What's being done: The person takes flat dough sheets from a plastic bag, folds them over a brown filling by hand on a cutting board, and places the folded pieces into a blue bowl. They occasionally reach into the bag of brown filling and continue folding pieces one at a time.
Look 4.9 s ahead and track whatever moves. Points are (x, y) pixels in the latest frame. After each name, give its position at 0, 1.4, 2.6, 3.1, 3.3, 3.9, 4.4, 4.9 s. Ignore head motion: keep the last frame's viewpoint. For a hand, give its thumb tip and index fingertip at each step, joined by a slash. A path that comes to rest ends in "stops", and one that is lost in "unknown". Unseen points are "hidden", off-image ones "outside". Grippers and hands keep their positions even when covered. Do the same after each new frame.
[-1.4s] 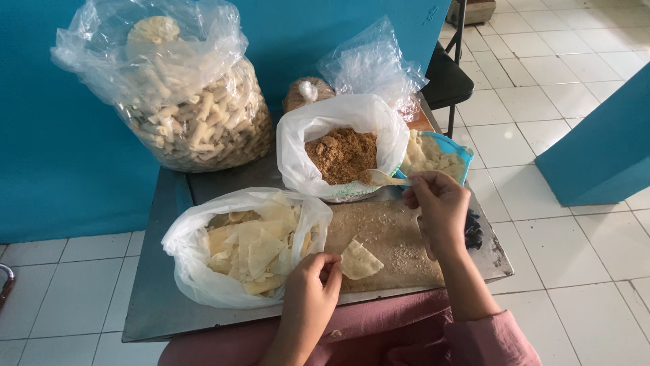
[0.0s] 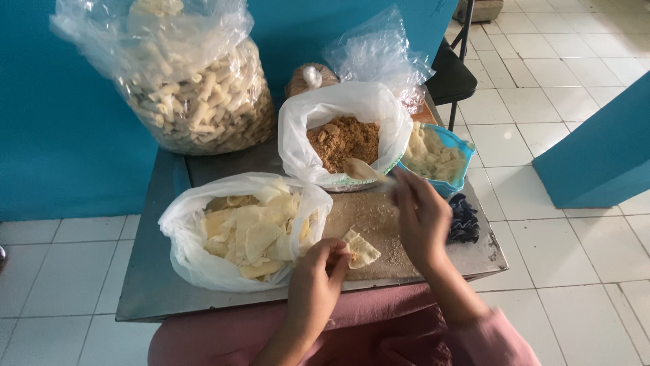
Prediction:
small plastic spoon: (370, 174) (352, 160) stops
pale dough wrapper: (360, 250) (352, 245) (352, 243) (352, 242) (352, 239) (353, 237) (355, 237) (347, 237)
left hand: (346, 257)/(341, 247) (350, 258)/(340, 239) (350, 256)/(342, 253) (347, 262)/(338, 251) (343, 254)/(333, 250) (344, 255)/(335, 247) (339, 264)/(341, 235) (347, 249)/(345, 223)
right hand: (400, 187)/(397, 171) (361, 248)/(364, 235) (363, 258)/(367, 250) (365, 263)/(361, 253) (363, 254)/(363, 247) (362, 251)/(360, 243) (368, 251)/(359, 228) (360, 250)/(356, 238)

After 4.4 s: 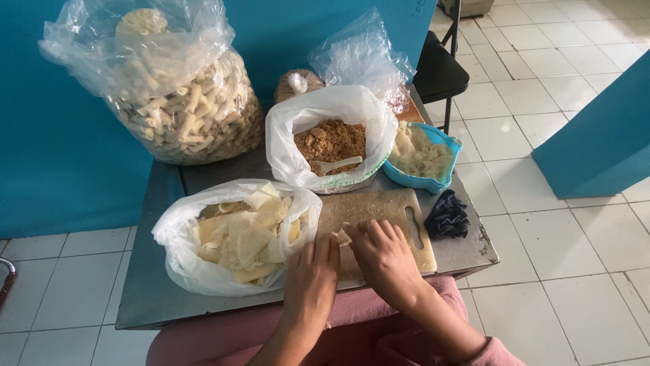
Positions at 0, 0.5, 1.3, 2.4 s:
left hand: (330, 265)/(330, 237) (335, 251)/(332, 225) (332, 252)/(332, 234) (243, 222)/(218, 196)
right hand: (356, 251)/(347, 230) (349, 251)/(345, 239) (349, 251)/(346, 234) (352, 243)/(342, 197)

